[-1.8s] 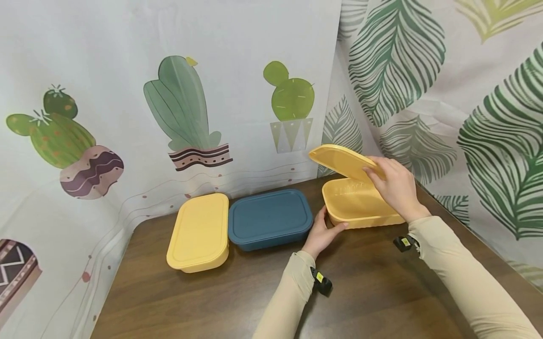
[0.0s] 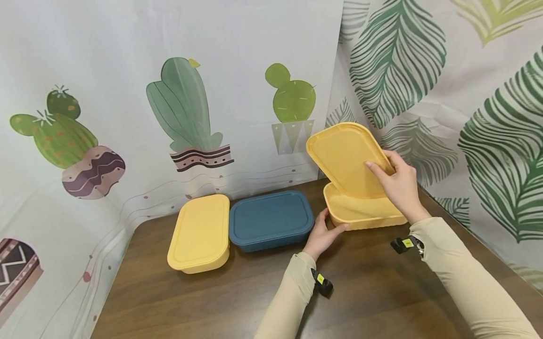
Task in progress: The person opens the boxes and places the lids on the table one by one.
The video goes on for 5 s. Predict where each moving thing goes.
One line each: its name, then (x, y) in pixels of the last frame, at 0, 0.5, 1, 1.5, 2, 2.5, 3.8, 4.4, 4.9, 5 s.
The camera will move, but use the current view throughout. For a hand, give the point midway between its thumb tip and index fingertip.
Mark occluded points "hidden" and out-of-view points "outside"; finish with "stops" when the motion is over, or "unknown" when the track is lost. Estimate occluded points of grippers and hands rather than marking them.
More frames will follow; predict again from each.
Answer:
yellow plastic lid: (350, 161) (353, 158) (354, 159) (356, 160) (357, 159) (357, 161) (364, 167) (370, 178) (380, 194) (381, 196)
yellow plastic box base: (363, 209) (363, 209) (363, 209) (363, 209) (364, 211) (361, 212) (328, 190) (328, 191) (327, 187) (328, 186)
left hand: (340, 216) (340, 216) (339, 214) (341, 210) (341, 208) (341, 204) (336, 195) stops
right hand: (374, 158) (377, 156) (378, 156) (382, 157) (382, 156) (383, 155) (390, 156) (394, 163) (402, 178) (403, 180)

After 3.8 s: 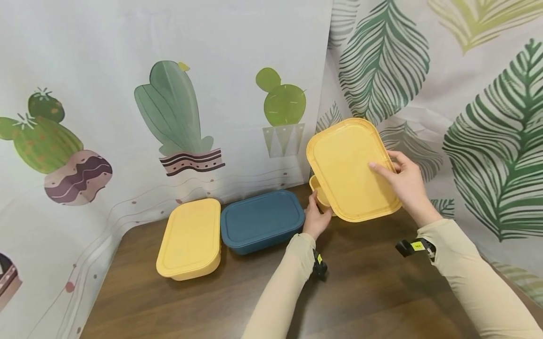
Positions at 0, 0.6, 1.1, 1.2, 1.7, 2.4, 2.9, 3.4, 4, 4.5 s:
yellow plastic lid: (354, 169) (360, 181) (369, 196) (371, 198) (376, 207) (381, 215) (382, 219) (386, 223) (392, 231) (397, 239)
yellow plastic box base: (319, 192) (318, 192) (317, 189) (318, 188) (321, 186) (338, 181) stops
right hand: (378, 158) (383, 165) (390, 179) (392, 182) (395, 192) (397, 198) (397, 203) (401, 207) (407, 211) (412, 218)

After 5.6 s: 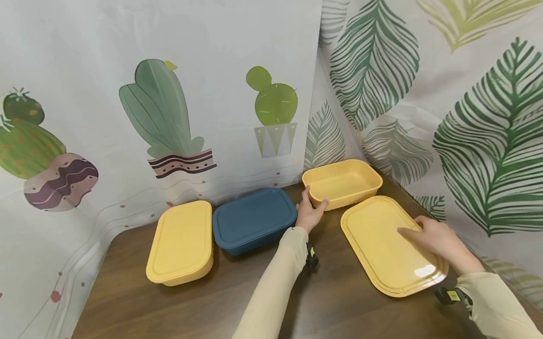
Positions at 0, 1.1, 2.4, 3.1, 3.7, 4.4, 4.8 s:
yellow plastic lid: (393, 245) (388, 245) (384, 240) stops
left hand: (320, 192) (320, 192) (320, 190) (319, 190) (316, 190) (317, 201) (323, 219)
right hand: (410, 227) (407, 235) (406, 231) (404, 230) (404, 231) (403, 220) (375, 215)

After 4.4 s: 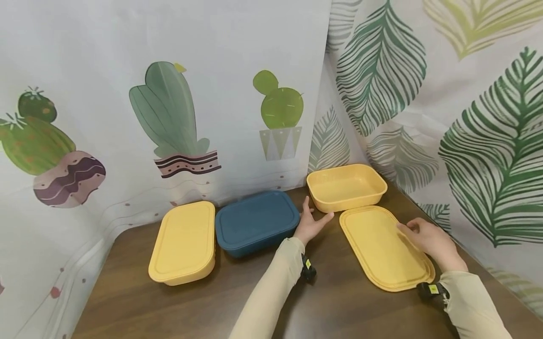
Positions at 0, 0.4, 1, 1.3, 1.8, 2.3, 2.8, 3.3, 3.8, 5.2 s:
dark blue plastic lid: (257, 220) (257, 220) (257, 220) (257, 220) (257, 220) (257, 220) (255, 212) (251, 212) (248, 211) (263, 208)
dark blue plastic box base: (261, 245) (261, 245) (261, 245) (261, 245) (261, 245) (261, 245) (258, 236) (255, 236) (252, 235) (266, 232)
left hand: (321, 205) (326, 223) (319, 257) (301, 263) (258, 253) (241, 255) (224, 235) (218, 231) (215, 230) (235, 224)
right hand: (407, 227) (379, 221) (347, 223) (338, 223) (327, 217) (309, 211) (300, 207) (290, 204) (285, 202) (300, 200)

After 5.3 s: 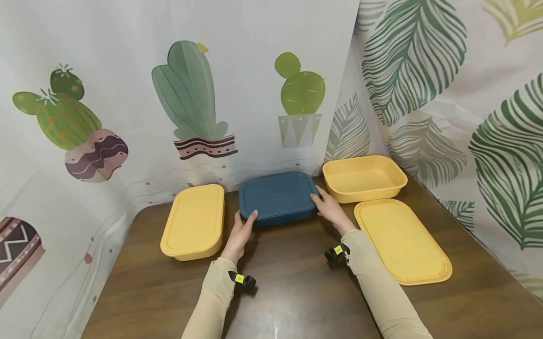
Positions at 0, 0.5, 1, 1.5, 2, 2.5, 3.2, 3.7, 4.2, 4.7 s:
right hand: (317, 189) (317, 189) (316, 190) (315, 188) (308, 194) (305, 198) (307, 203) stops

